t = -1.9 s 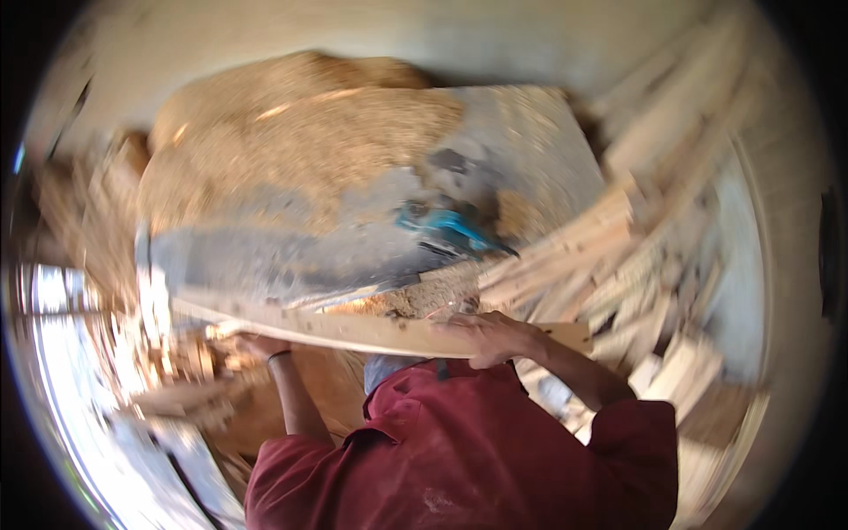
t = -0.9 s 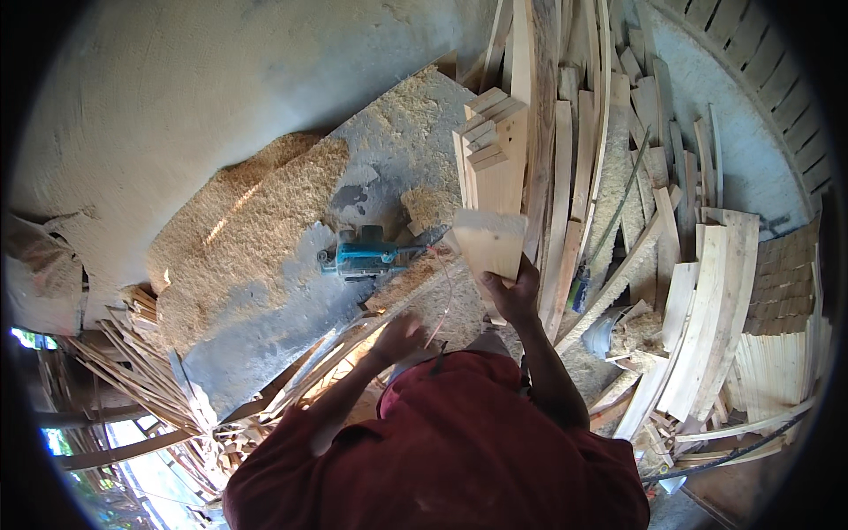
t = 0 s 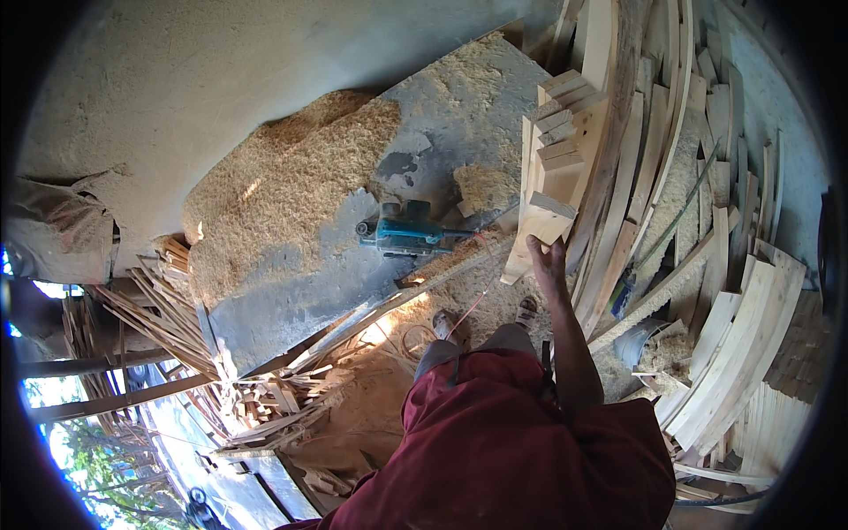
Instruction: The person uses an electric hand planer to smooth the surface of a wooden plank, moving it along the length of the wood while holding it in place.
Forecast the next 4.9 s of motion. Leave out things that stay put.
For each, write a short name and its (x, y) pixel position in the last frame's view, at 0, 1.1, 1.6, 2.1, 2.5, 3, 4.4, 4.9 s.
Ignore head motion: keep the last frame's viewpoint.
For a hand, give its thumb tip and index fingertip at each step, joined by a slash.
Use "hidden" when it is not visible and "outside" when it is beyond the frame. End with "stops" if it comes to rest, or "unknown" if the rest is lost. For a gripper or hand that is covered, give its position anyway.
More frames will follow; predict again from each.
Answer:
smooth pale wooden plank: (538, 236) (545, 221) (547, 223) (538, 220) (547, 219) (531, 205) (551, 197) (556, 238)
bundle of planed planks: (554, 162) (554, 162) (554, 162) (554, 162) (554, 162) (554, 162) (537, 154) (550, 203)
left hand: (398, 407)/(397, 406) (399, 412)/(399, 412) (401, 420)/(402, 420) (407, 428)/(409, 428) (410, 318)/(403, 306) (569, 211)/(546, 156) (503, 154)/(495, 129) (515, 199)/(518, 167)
right hand: (529, 238)/(537, 219) (535, 226)/(543, 212) (538, 227)/(551, 214) (520, 230)/(545, 214) (525, 241)/(576, 218) (504, 268)/(546, 242) (542, 214)/(564, 155) (543, 262)/(564, 182)

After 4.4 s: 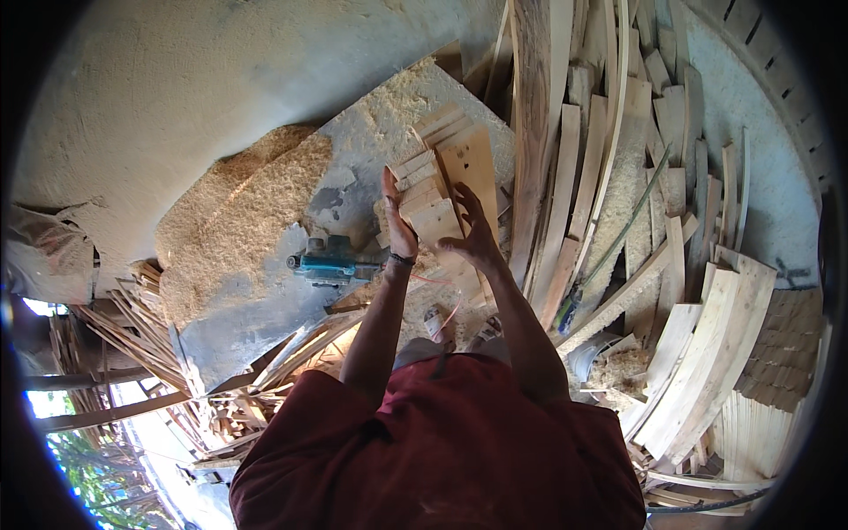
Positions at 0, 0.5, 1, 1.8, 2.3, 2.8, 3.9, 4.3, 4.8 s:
smooth pale wooden plank: (440, 232) (439, 273) (451, 363) (465, 388) (501, 378) (517, 237) (508, 250) stops
bundle of planed planks: (423, 192) (425, 241) (447, 328) (476, 347) (492, 325) (505, 218) (491, 226) stops
rough brownish wooden plank: (558, 282) (558, 282) (558, 282) (558, 282) (558, 282) (558, 282) (558, 282) (603, 259) (594, 267)
left hand: (382, 198)/(386, 170) (389, 241)/(406, 206) (394, 322)/(418, 288) (403, 332)/(426, 285) (440, 295)/(450, 268) (468, 199)/(459, 184) (364, 369)/(357, 371) (335, 387)/(330, 385) (339, 401)/(337, 401)
right hand: (432, 249)/(460, 187) (425, 297)/(447, 218) (439, 369)/(468, 290) (448, 402)/(472, 311) (484, 384)/(524, 286) (523, 222)/(529, 193) (495, 390)/(507, 393) (532, 319)/(559, 322) (533, 317)/(555, 309)

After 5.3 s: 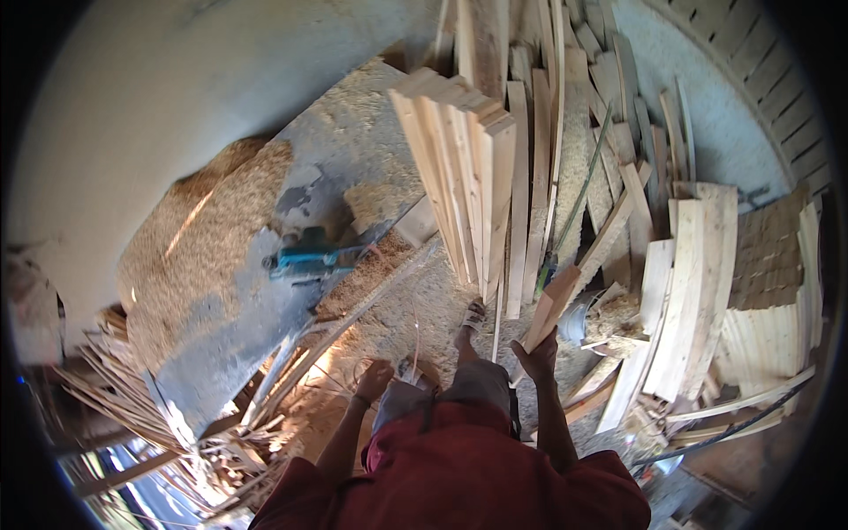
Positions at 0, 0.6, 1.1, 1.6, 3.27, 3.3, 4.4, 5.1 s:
rough brownish wooden plank: (546, 318) (344, 453) (377, 401) (389, 365) (211, 308) (200, 307) (274, 356) (265, 354)
left hand: (392, 370)/(388, 362) (359, 476)/(325, 428) (385, 419)/(364, 371) (399, 373)/(370, 338) (222, 396)/(210, 387) (240, 395)/(228, 389) (224, 423)/(210, 400) (280, 356)/(276, 367)
right hand: (511, 348)/(543, 325) (375, 458)/(352, 419) (481, 196)/(493, 178) (484, 157)/(492, 120) (251, 354)/(248, 335) (238, 350)/(235, 331) (391, 238)/(405, 221) (405, 288)/(411, 274)

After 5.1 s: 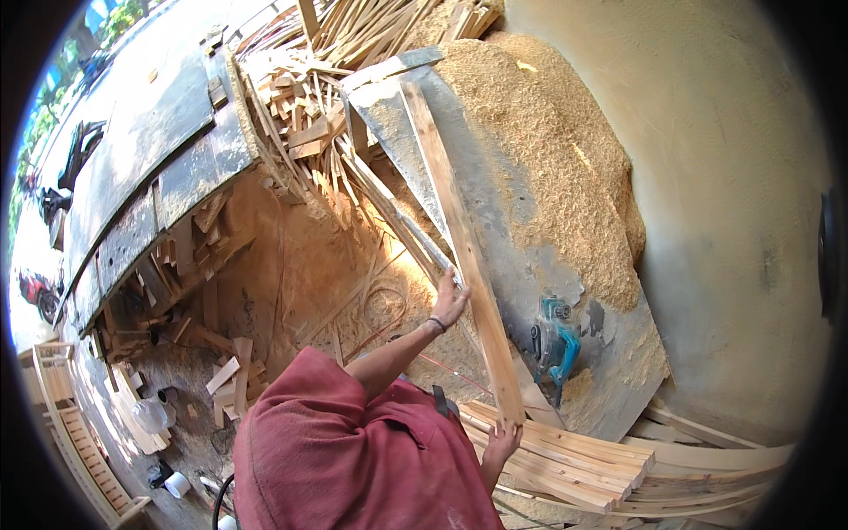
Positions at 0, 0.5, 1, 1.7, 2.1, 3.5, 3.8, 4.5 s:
rough brownish wooden plank: (466, 258) (473, 254) (486, 252) (502, 271) (512, 281) (516, 276) (514, 267) (506, 242)
teal electric hand planer: (554, 344) (554, 344) (551, 342) (556, 353) (552, 387) (536, 365) (533, 355) (524, 314)
left hand: (469, 288)/(449, 267) (491, 293)/(450, 263) (485, 267)/(449, 242) (498, 260)/(464, 234) (502, 257)/(478, 229) (490, 248)/(487, 226) (483, 247)/(487, 226) (471, 365)/(472, 356)
right hand: (513, 423)/(517, 420) (520, 387)/(527, 385) (557, 337)/(565, 331) (567, 354)/(559, 358) (564, 401)/(555, 403) (546, 387)/(543, 395) (543, 376)/(539, 383) (531, 329)/(530, 342)

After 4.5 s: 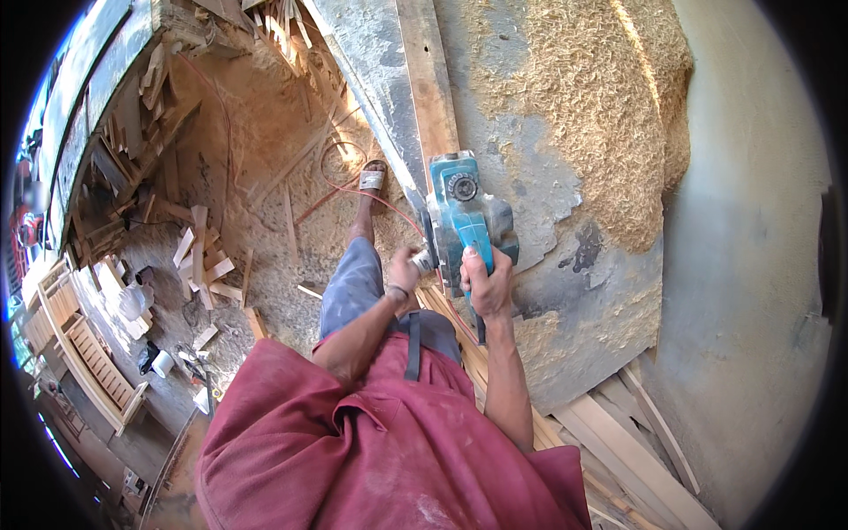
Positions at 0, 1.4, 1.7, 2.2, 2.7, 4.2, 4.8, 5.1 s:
teal electric hand planer: (465, 221) (431, 15) (435, 35) (462, 160) (472, 252) outside outside outside
red power cord: (404, 223) (389, 189) (389, 202) (389, 258) (392, 289) (375, 107) (363, 15) (360, 2)
left hand: (410, 259)/(414, 248) (354, 211)/(349, 213) (345, 229)/(342, 229) (343, 258)/(342, 254) (347, 262)/(346, 255) (364, 60)/(316, 47) outside outside
right hand: (468, 250)/(466, 266) outside outside/(445, 22) (470, 141)/(469, 167) (471, 273)/(467, 285) outside outside outside

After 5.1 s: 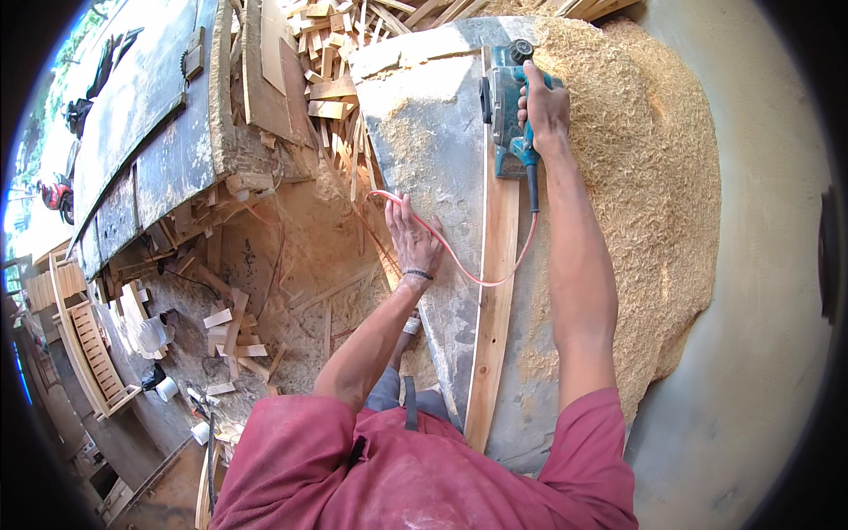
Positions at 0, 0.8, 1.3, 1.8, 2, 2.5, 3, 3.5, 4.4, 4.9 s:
rough brownish wooden plank: (498, 258) (498, 258) (498, 258) (498, 258) (498, 258) (498, 258) (498, 258) (483, 301) (488, 322) (491, 338)
teal electric hand planer: (518, 106) (511, 52) (512, 101) (514, 192) (515, 241) (506, 400) (487, 478) (464, 482) (469, 464) (475, 452)
red power cord: (444, 242) (444, 224) (450, 245) (433, 291) (407, 304) (413, 374) (420, 439) stops
left hand: (434, 220)/(405, 195) (438, 226)/(409, 196) (439, 220)/(408, 192) (411, 247)/(381, 216) (387, 309)/(365, 285) (384, 370)/(384, 361) (409, 390)/(407, 372) (490, 387)/(499, 360) (486, 380)/(500, 360) (445, 376)/(447, 349)
right hand: (527, 66)/(522, 92) (515, 8)/(515, 34) (525, 61)/(524, 87) (532, 157)/(527, 182) (533, 212)/(527, 233) (523, 407)/(514, 403) (493, 490)/(483, 485) (459, 497)/(456, 497) (466, 479)/(463, 481) (474, 463)/(471, 465)

